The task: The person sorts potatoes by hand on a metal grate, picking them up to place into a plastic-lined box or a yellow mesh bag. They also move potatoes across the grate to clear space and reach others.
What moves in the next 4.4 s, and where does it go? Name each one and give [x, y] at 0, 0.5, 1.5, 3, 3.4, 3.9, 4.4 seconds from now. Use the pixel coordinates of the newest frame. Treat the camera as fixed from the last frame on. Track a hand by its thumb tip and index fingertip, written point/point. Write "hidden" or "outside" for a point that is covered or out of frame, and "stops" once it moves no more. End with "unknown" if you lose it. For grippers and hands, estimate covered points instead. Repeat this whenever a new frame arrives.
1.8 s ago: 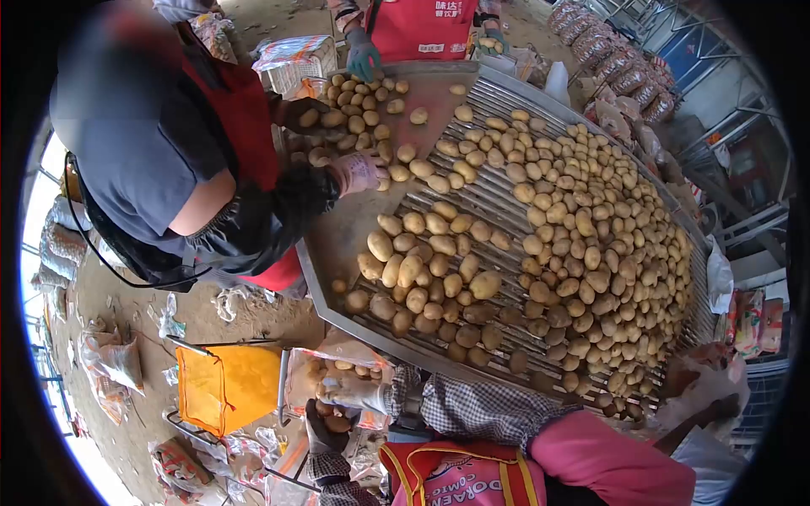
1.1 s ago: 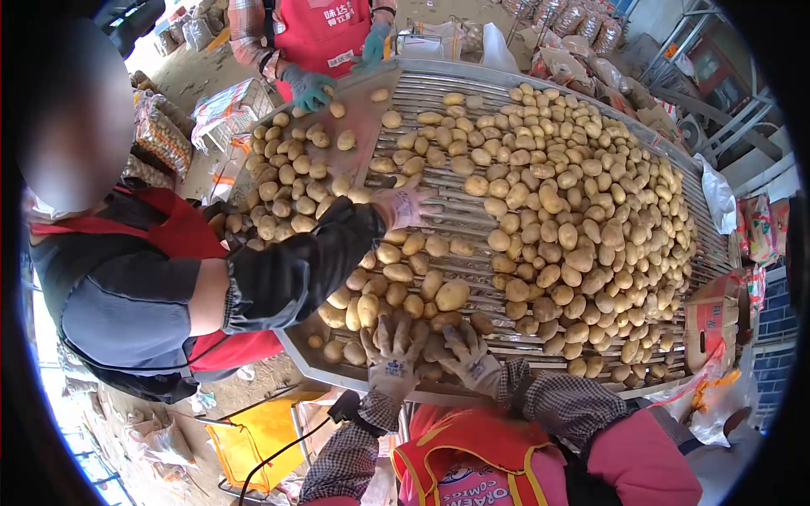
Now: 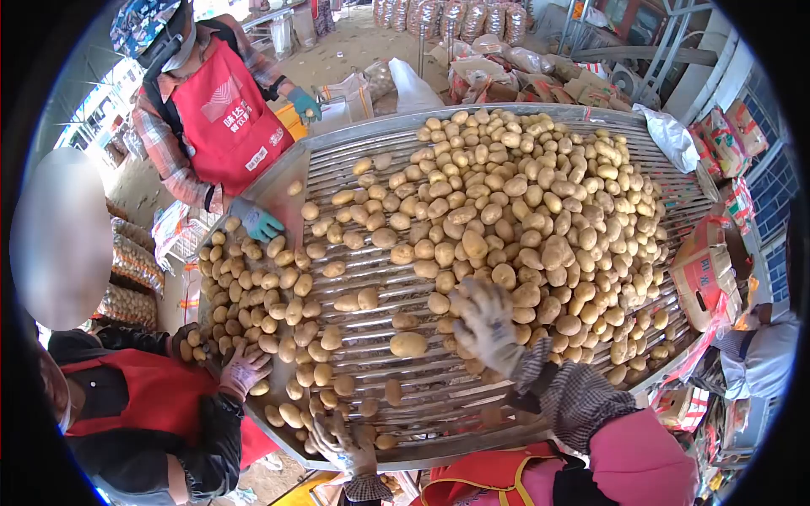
pair of potatoes, one round and one long: hidden hidden hidden hidden [335, 273] [472, 392] [371, 459]
left hand: [351, 424]/[337, 410] [463, 264]/[456, 227] [385, 313]/[373, 288] [386, 434]/[382, 423] [382, 431]/[379, 421] [379, 438]/[370, 426] [352, 460]/[366, 436]
right hand: [450, 330]/[452, 295] [468, 273]/[473, 222] [387, 310]/[392, 283] [335, 244]/[330, 237] [346, 280]/[335, 265] [471, 385]/[454, 369] [387, 463]/[368, 451]

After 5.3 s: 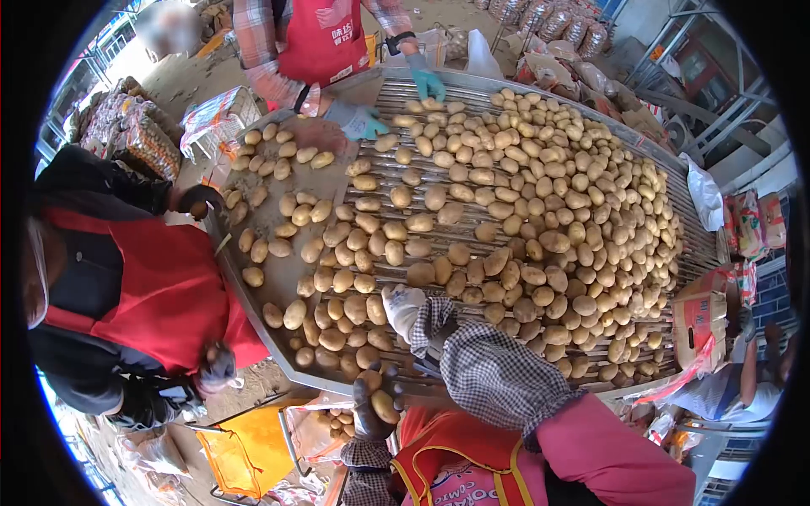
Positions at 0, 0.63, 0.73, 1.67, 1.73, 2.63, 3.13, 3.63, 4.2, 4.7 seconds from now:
pair of potatoes, one round and one long: [377, 395] [377, 394] [375, 395] [331, 491] [317, 493] hidden hidden hidden hidden hidden
large oval yellow potato: [416, 329] [416, 329] [416, 329] [416, 329] [416, 329] [399, 325] [289, 226] stops
small yellow potato: hidden hidden hidden hidden hidden hidden hidden hidden [373, 248] [341, 422]
left hand: [354, 382]/[375, 364] [353, 382]/[375, 363] [353, 384]/[374, 363] [309, 491]/[305, 475] [297, 495]/[292, 478] [424, 395]/[410, 359] [364, 358]/[359, 336] [363, 357]/[358, 336] [355, 351]/[345, 336] [352, 411]/[335, 396]
right hand: [392, 305]/[391, 293] [429, 260]/[430, 238] [427, 256]/[427, 236] [364, 453]/[345, 446] [374, 447]/[360, 440] [422, 363]/[434, 329] [522, 321]/[535, 291] [454, 315]/[460, 294] [373, 267]/[360, 249] [369, 413]/[360, 404]

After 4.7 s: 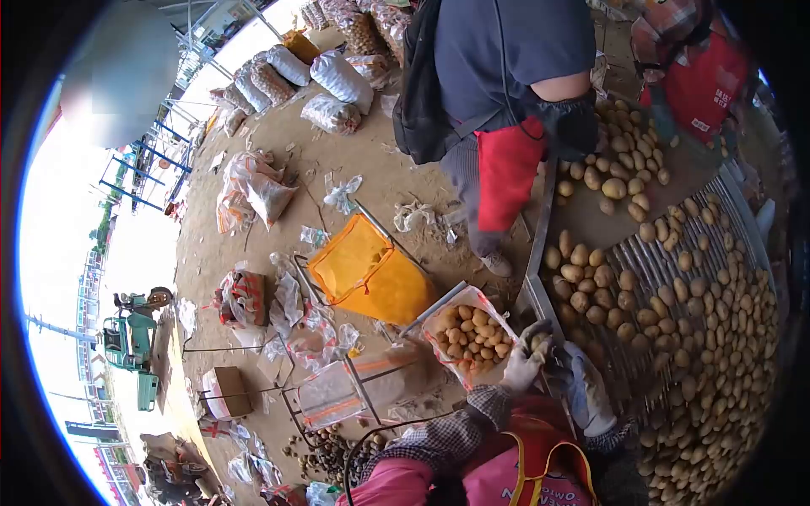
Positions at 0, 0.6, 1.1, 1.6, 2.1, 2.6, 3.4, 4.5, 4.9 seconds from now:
oval tan potato: hidden hidden hidden [609, 353] [557, 394] [525, 371] hidden hidden hidden
left hand: [546, 346]/[544, 323] [492, 301]/[490, 284] [608, 390]/[617, 386] [617, 370]/[620, 365] [566, 383]/[580, 384] [507, 355]/[531, 349] [321, 322]/[327, 319] [598, 440]/[620, 423] [625, 372]/[647, 364]
right hand: [576, 360]/[566, 348] [586, 428]/[592, 416] [638, 429]/[653, 418] [671, 337]/[680, 320] [627, 415]/[645, 400] [596, 368]/[604, 350] [582, 401]/[589, 392] [610, 447]/[643, 430] [613, 388]/[644, 382]

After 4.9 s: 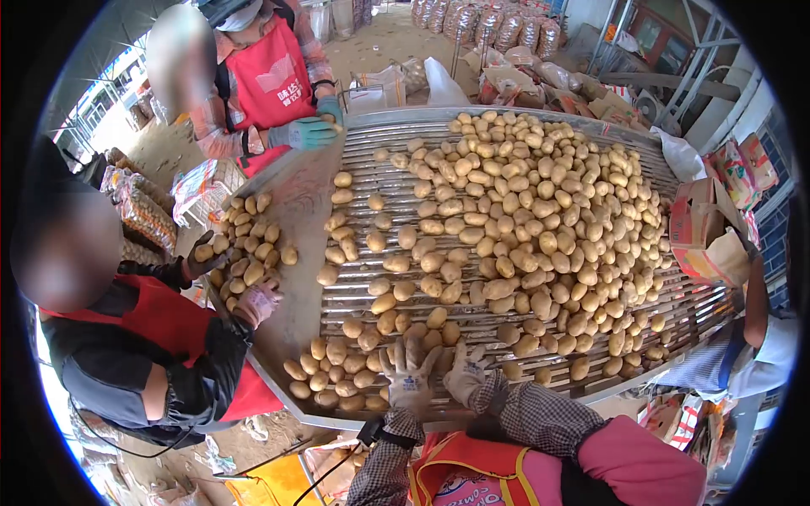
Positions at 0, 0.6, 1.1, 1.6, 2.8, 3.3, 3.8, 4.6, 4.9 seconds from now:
left hand: [434, 371]/[438, 345] [395, 301]/[392, 283] [478, 198]/[468, 174] [471, 206]/[453, 179] [439, 373]/[436, 350] [408, 387]/[408, 379] [402, 389]/[396, 383] [451, 394]/[436, 365] [453, 375]/[445, 348]
right hand: [450, 376]/[464, 339] [454, 289]/[451, 265] [496, 186]/[495, 157] [473, 197]/[475, 173] [476, 353]/[470, 327] [438, 348]/[440, 311] [470, 295]/[472, 270] [459, 372]/[448, 336] [462, 391]/[445, 348]

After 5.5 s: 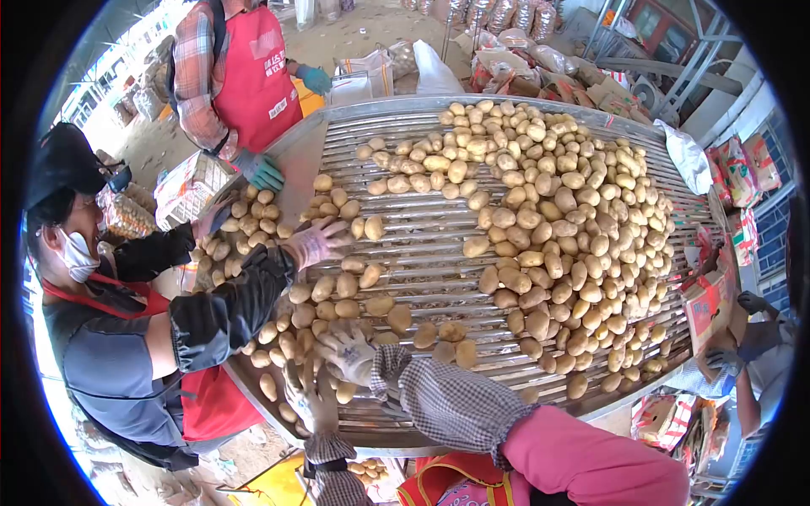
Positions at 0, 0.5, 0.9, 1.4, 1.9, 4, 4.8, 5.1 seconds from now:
oval brown potato: hidden hidden hidden hidden hidden [413, 448] [401, 470] [368, 489]
left hand: [324, 379]/[312, 361] [374, 403]/[352, 385] [379, 334]/[361, 311] [373, 319]/[360, 297] [368, 316]/[356, 303] [398, 429]/[409, 415] [383, 456]/[394, 438] [346, 474]/[353, 461]
right hand: [334, 372]/[320, 341] [421, 371]/[424, 335] [434, 256]/[440, 224] [432, 198]/[438, 179] [448, 345]/[439, 319] [421, 374]/[415, 368] [349, 403]/[335, 401] [341, 419]/[322, 409]

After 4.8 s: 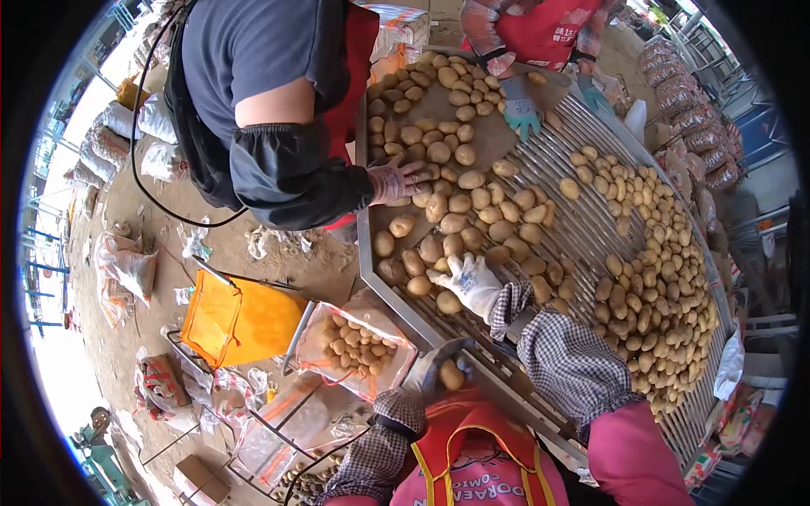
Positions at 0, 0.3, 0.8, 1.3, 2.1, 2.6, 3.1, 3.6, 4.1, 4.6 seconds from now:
oval brown potato: [452, 374] [405, 371] [378, 364] [306, 384] [292, 379] hidden hidden hidden hidden hidden
pair of pale potatoes: [444, 266] [443, 278] [426, 288] [344, 375] hidden hidden hidden hidden hidden hidden
left hand: [457, 349]/[471, 341] [403, 340]/[417, 333] [360, 351]/[375, 337] [310, 394]/[295, 366] [271, 380]/[282, 363] [253, 349]/[255, 334] [498, 368]/[510, 336] [524, 278]/[538, 250] [499, 257]/[510, 243] [526, 270]/[536, 255]
right hand: [454, 282]/[440, 272] [443, 289]/[433, 266] [429, 286]/[424, 278] [347, 384]/[332, 357] [364, 389]/[356, 376] [463, 395]/[464, 379] [512, 385]/[531, 360] [546, 277]/[575, 258] [535, 338]/[542, 322] [535, 386]/[536, 375]

